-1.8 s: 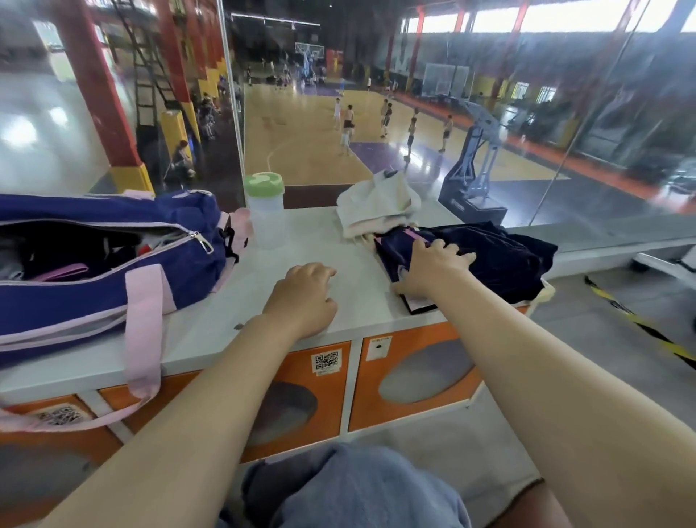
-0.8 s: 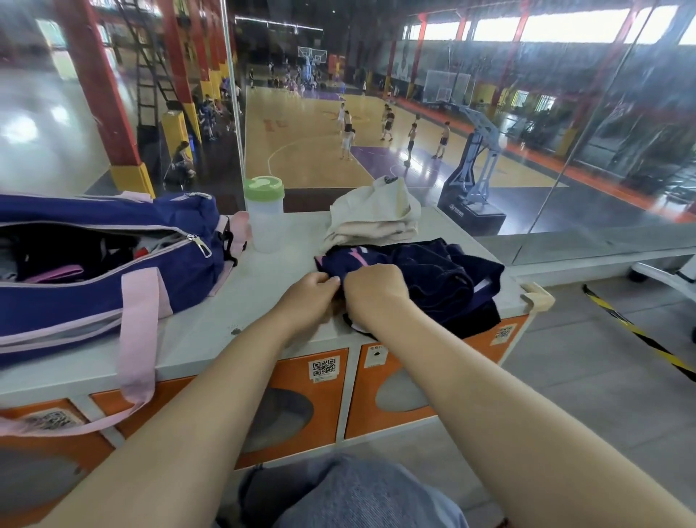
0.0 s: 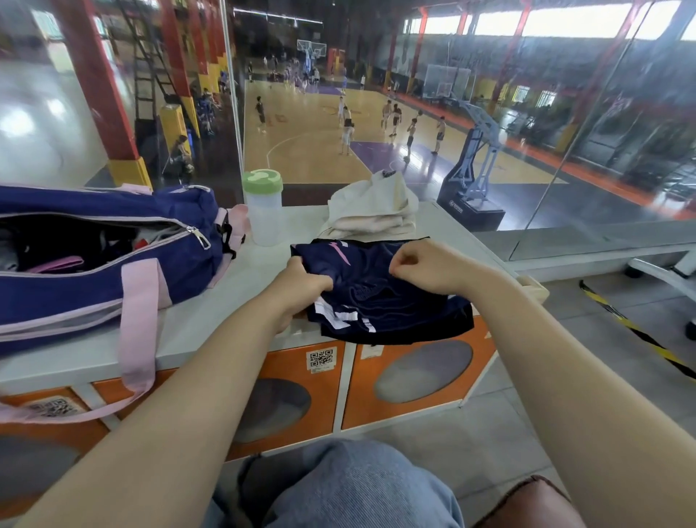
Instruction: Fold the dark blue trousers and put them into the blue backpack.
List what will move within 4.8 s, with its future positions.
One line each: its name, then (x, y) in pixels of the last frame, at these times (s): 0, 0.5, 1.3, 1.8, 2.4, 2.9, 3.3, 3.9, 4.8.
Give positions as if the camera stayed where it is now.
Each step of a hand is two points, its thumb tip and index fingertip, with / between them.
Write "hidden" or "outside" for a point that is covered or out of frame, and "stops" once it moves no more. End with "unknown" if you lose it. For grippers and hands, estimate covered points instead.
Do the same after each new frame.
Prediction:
navy garment with pink stripes: (375, 278) (382, 265) (404, 246) (414, 272) (388, 242) (388, 245) (365, 248) stops
left hand: (332, 284)/(317, 264) (338, 262)/(341, 223) (403, 280)/(429, 240) (430, 311)/(435, 296) (401, 290)/(409, 242) (409, 303)/(400, 244) (329, 250)/(338, 237) (352, 252)/(345, 254) (369, 250)/(338, 239)
right hand: (398, 270)/(400, 278) (372, 306)/(370, 287) (396, 296)/(421, 259) (441, 278)/(434, 263) (410, 262)/(395, 260) (409, 241)/(412, 252) (348, 228)/(372, 242) (380, 262)/(382, 266) (356, 212)/(379, 210)

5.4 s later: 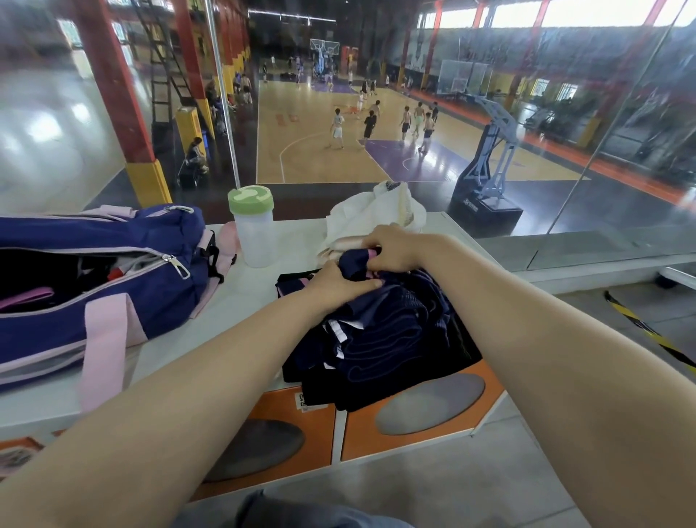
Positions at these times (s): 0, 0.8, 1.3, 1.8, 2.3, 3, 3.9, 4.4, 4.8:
navy garment with pink stripes: (361, 269) (343, 227) (190, 273) (73, 335) (29, 284) (30, 303) (17, 294) outside outside
blue duffel bag with pink straps: (96, 288) (96, 288) (96, 288) (96, 288) (96, 288) (139, 292) (139, 286) (143, 287) (140, 281)
left hand: (385, 282)/(373, 270) (316, 240)/(346, 253) (136, 325)/(166, 314) outside/(22, 365) outside outside outside outside outside
right hand: (368, 265)/(377, 265) (355, 145)/(339, 137) (142, 193)/(126, 189) outside/(34, 261) (20, 227)/outside outside outside outside outside

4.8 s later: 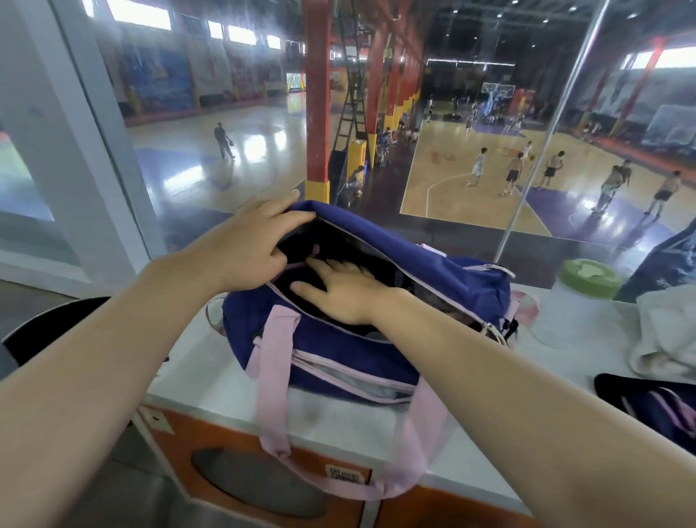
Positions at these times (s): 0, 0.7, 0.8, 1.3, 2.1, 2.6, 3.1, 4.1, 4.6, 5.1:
navy garment with pink stripes: (310, 278) (330, 302) stops
navy trousers with white stripe: (663, 412) (663, 412) (663, 412) (623, 403) (625, 407) (618, 398) (621, 394) (579, 365) (583, 380) (587, 379)
blue duffel bag with pink straps: (364, 305) (314, 280) stops
left hand: (274, 249)/(315, 205) (521, 366)/(545, 303) (586, 393)/(608, 330) outside/(666, 411) outside/(691, 404) outside outside (672, 420)/(578, 373) outside/(659, 408) outside/(665, 410)
right hand: (295, 283)/(306, 257) (531, 393)/(517, 348) (607, 431)/(599, 371) outside outside outside outside outside outside outside

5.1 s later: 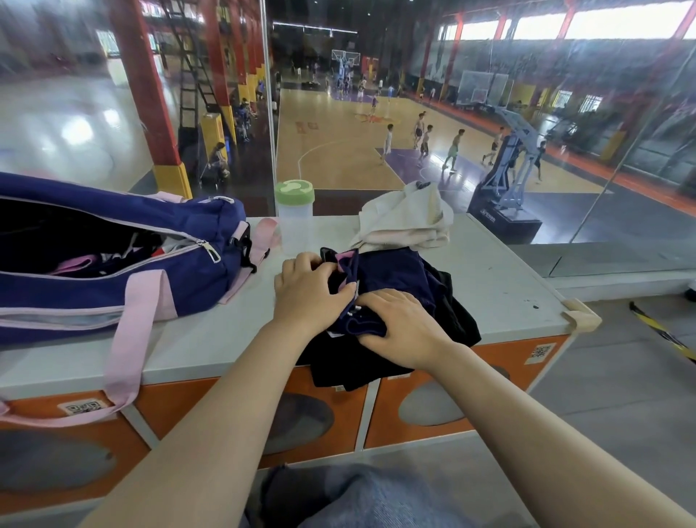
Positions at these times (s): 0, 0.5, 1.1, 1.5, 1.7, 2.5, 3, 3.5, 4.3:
navy trousers with white stripe: (375, 283) (375, 283) (390, 275) (417, 292) (408, 294) (404, 279) (333, 267) (169, 276) (96, 261)
blue duffel bag with pink straps: (114, 259) (114, 259) (114, 259) (114, 259) (114, 259) (114, 259) (114, 259) (114, 259) (166, 260)
left hand: (353, 280)/(334, 271) (329, 289)/(321, 258) (372, 246)/(371, 239) (414, 267)/(410, 248) (408, 275)/(399, 242) (400, 255)/(399, 254) (308, 222)/(321, 232) (127, 227)/(158, 248) outside/(5, 169)
right hand: (360, 332)/(353, 305) (352, 320)/(353, 305) (418, 304)/(408, 303) (463, 282)/(452, 273) (427, 268)/(422, 292) (424, 281)/(412, 280) (340, 249)/(353, 234) (153, 253)/(146, 233) (86, 248)/(87, 244)

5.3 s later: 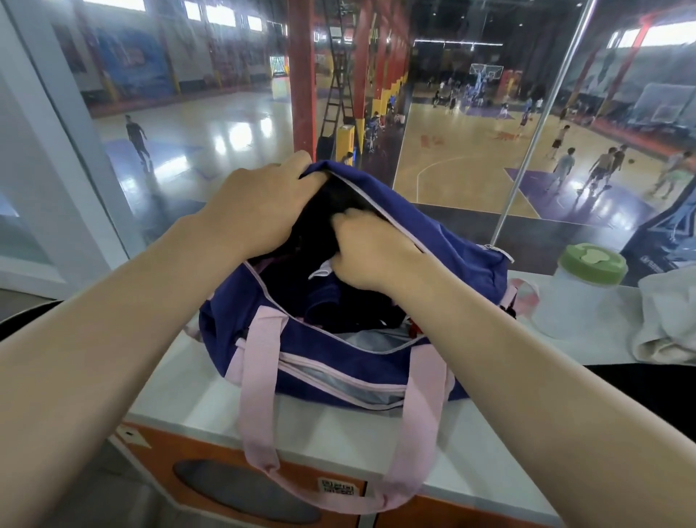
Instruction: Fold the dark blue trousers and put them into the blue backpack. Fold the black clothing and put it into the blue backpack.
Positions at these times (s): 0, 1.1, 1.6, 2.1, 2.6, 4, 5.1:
navy trousers with white stripe: (332, 285) (339, 294) (353, 298) stops
black clothing: (652, 397) (652, 397) (652, 397) (608, 398) (605, 399) (560, 388) (543, 388)
blue duffel bag with pink straps: (348, 288) (359, 298) (316, 278) stops
left hand: (292, 201)/(317, 170) (312, 261)/(355, 228) (516, 382)/(542, 321) (655, 450)/(595, 388) (675, 432)/(637, 440) outside outside
right hand: (335, 245)/(336, 232) (335, 304)/(349, 264) (552, 409)/(546, 351) outside outside outside outside

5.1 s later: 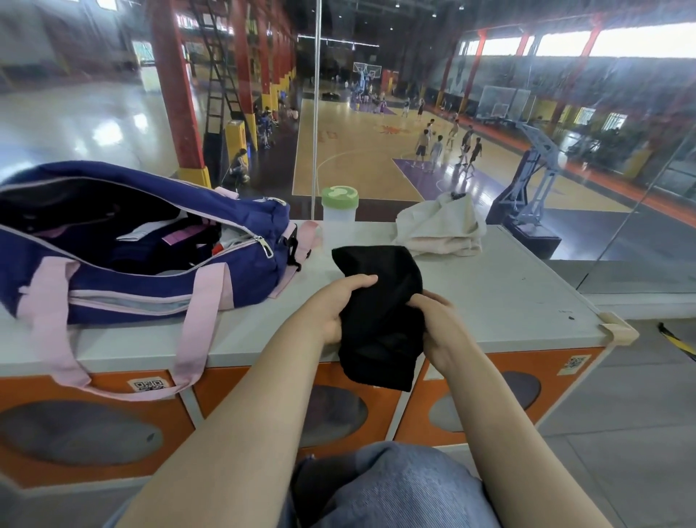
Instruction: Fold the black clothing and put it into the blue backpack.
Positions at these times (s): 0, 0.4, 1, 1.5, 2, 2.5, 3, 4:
black clothing: (378, 316) (343, 289) (214, 285) (218, 301) (227, 308) (212, 271) (230, 266) (241, 252)
blue duffel bag with pink straps: (141, 245) (141, 245) (141, 245) (166, 248) (174, 256) (180, 250) (186, 247) (184, 241)
left hand: (381, 281)/(388, 291) (321, 271)/(329, 239) (136, 257)/(141, 233) (169, 189)/(193, 169) (155, 201)/(183, 166) (159, 174)/(173, 142) (139, 158)/(154, 119) (128, 162)/(153, 121)
right hand: (403, 304)/(399, 297) (357, 263)/(338, 273) (185, 242)/(183, 212) (190, 248)/(182, 224) (203, 249)/(192, 234) (188, 198)/(184, 165) (206, 198)/(210, 189) (207, 202)/(214, 203)

